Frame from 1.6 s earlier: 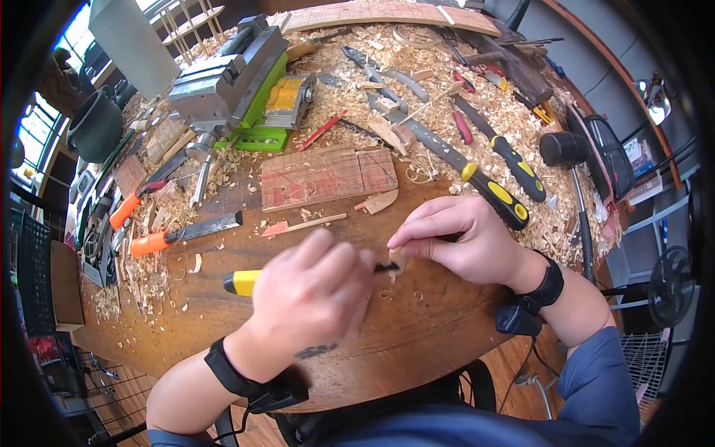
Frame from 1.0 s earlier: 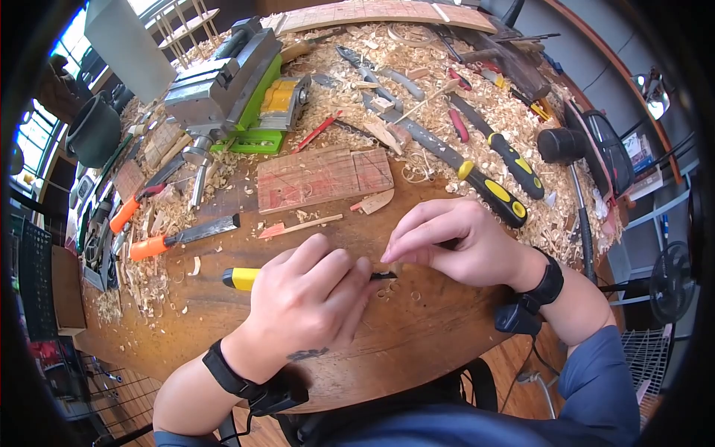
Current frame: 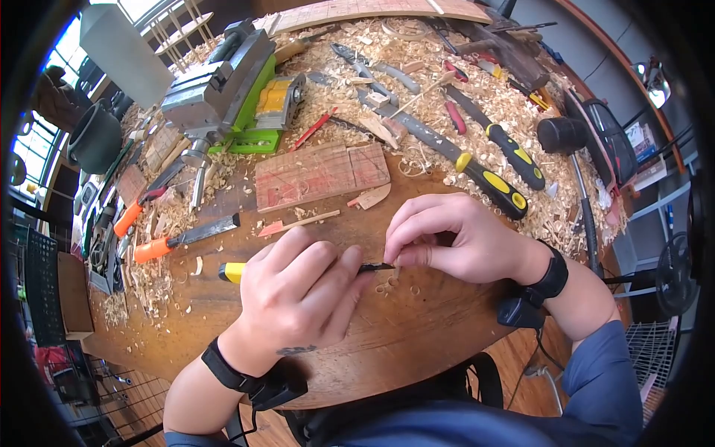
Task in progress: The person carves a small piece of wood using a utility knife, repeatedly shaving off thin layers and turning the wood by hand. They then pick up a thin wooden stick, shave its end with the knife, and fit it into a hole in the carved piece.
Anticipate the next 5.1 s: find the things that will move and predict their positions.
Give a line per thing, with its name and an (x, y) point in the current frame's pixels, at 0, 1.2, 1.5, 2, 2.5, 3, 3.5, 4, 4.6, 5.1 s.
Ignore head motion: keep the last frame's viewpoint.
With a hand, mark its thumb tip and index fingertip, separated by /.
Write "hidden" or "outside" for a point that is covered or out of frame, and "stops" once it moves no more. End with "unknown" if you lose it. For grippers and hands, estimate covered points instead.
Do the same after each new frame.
yellow and black utility knife: (236, 272) (242, 278) (244, 281) (242, 281) (252, 278) (257, 280) (257, 281) (243, 283) (247, 289) (243, 290)
left hand: (348, 279)/(355, 254) (361, 275)/(367, 253) (362, 280)/(369, 257) (363, 277)/(366, 256) (363, 287)/(370, 267) (365, 290)/(372, 270) (367, 290)/(376, 268) (363, 275)/(366, 252) (364, 287)/(368, 263) (362, 283)/(362, 261)

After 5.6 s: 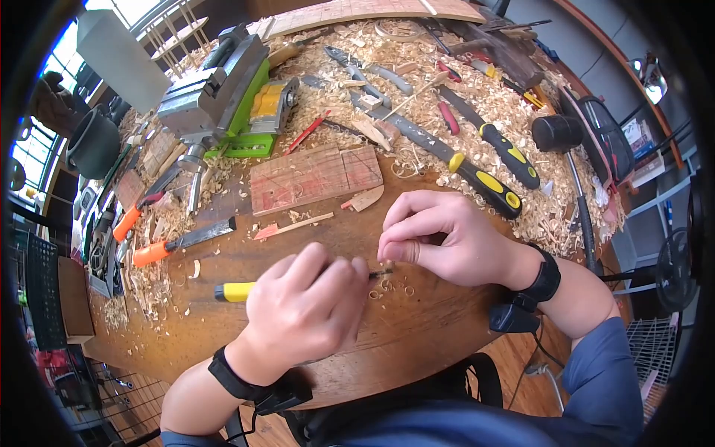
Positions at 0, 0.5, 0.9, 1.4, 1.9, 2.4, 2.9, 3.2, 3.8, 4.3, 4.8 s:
yellow and black utility knife: (238, 292) (241, 285) (247, 281) (239, 283) (248, 284) (249, 285) (251, 286) (252, 283) (254, 285) (255, 287) (245, 292)
left hand: (351, 287)/(357, 263) (353, 288)/(359, 266) (354, 291)/(360, 272) (356, 277)/(359, 254) (364, 283)/(369, 264) (362, 280)/(367, 256) (363, 281)/(368, 256) (363, 287)/(374, 262) (365, 287)/(371, 269) (363, 291)/(373, 267) (361, 278)/(363, 258)

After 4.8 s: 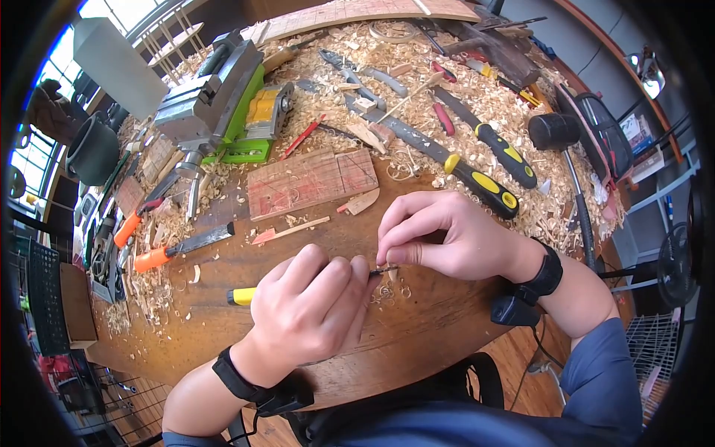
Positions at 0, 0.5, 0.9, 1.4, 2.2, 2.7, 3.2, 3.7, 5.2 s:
left hand: (357, 281)/(359, 262) (356, 285)/(358, 267) (357, 281)/(358, 266) (356, 280)/(356, 262) (360, 288)/(361, 265) (359, 284)/(362, 263) (356, 284)/(357, 262) (360, 294)/(363, 278) (361, 292)/(365, 271)

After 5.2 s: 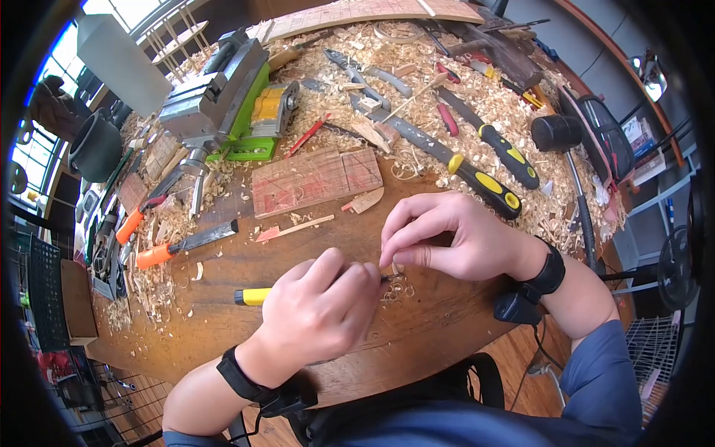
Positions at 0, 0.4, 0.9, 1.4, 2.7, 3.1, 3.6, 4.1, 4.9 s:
yellow and black utility knife: (256, 296) (252, 297) (260, 299) (257, 301) (256, 302) (249, 303) (249, 304) (252, 301) (233, 293)
small carved wood piece: (398, 268) (399, 268) (399, 267) (399, 268) (394, 264) (393, 266) (392, 266) (390, 265) (391, 246)
left hand: (364, 291)/(369, 270) (363, 282)/(368, 261) (366, 294)/(371, 275) (368, 283)/(372, 265) (366, 285)/(369, 265) (361, 286)/(363, 265) (360, 285)/(362, 264) (357, 292)/(360, 274) (342, 272)/(338, 261)
right hand: (399, 263)/(386, 263) (400, 260)/(387, 260) (401, 260)/(388, 262) (401, 260)/(388, 263) (397, 256)/(386, 257) (396, 258)/(386, 256) (394, 256)/(386, 254) (392, 257)/(387, 254) (394, 233)/(388, 226)

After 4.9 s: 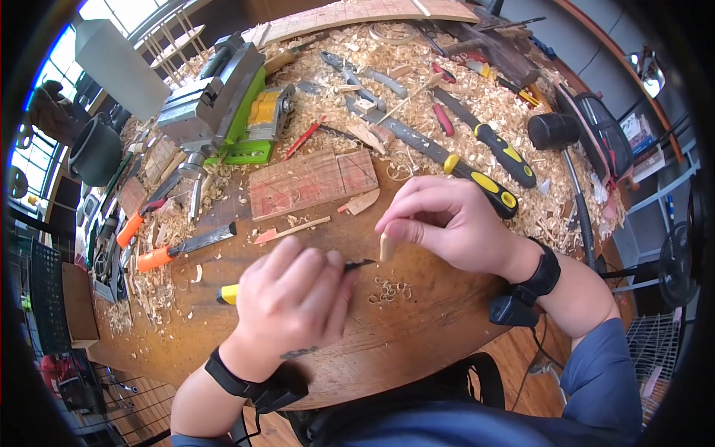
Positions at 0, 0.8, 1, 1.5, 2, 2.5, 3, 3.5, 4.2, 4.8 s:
yellow and black utility knife: (231, 294) (290, 229) (302, 242) (309, 262) (310, 261) (313, 260) (320, 262) (327, 262) (323, 263) (331, 258)
small carved wood piece: (387, 247) (423, 209) (395, 251) (392, 253) (392, 250) (392, 253) (389, 253) (391, 256) (390, 243) (387, 244)
left hand: (339, 273)/(334, 262) (293, 236)/(280, 223) (304, 247)/(295, 229) (317, 265)/(312, 238) (316, 265)/(314, 240) (322, 263)/(318, 241) (346, 270)/(347, 241) (350, 269)/(354, 238) (341, 277)/(359, 238) (330, 274)/(366, 236)
right hand: (389, 233)/(383, 227) (432, 187)/(416, 179) (392, 232)/(389, 225) (391, 240)/(388, 232) (390, 229)/(389, 230) (391, 239)/(389, 233) (389, 238)/(382, 234) (389, 238)/(381, 235) (392, 228)/(382, 227) (396, 226)/(380, 229)

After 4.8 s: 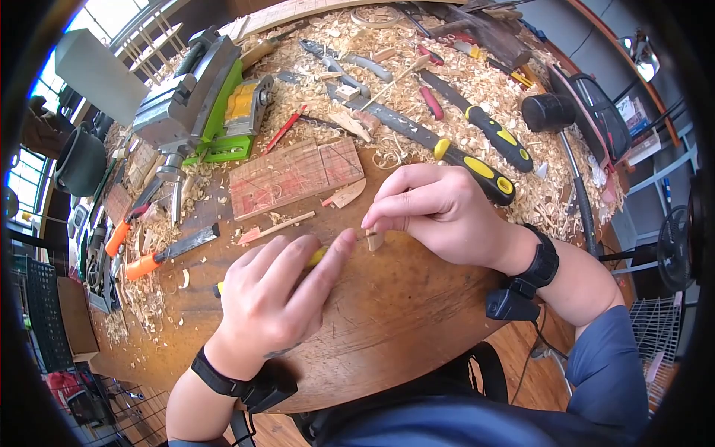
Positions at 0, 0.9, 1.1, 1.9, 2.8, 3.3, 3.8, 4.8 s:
yellow and black utility knife: (316, 257) (322, 266) (316, 259) (330, 264) (319, 254) (318, 259) (326, 260) (237, 310)
left hand: (317, 273)/(351, 232) (329, 274)/(357, 245) (318, 271)/(355, 232) (336, 271)/(357, 248) (320, 271)/(351, 228) (325, 274)/(355, 229) (327, 275)/(357, 230) (341, 280)/(359, 247)

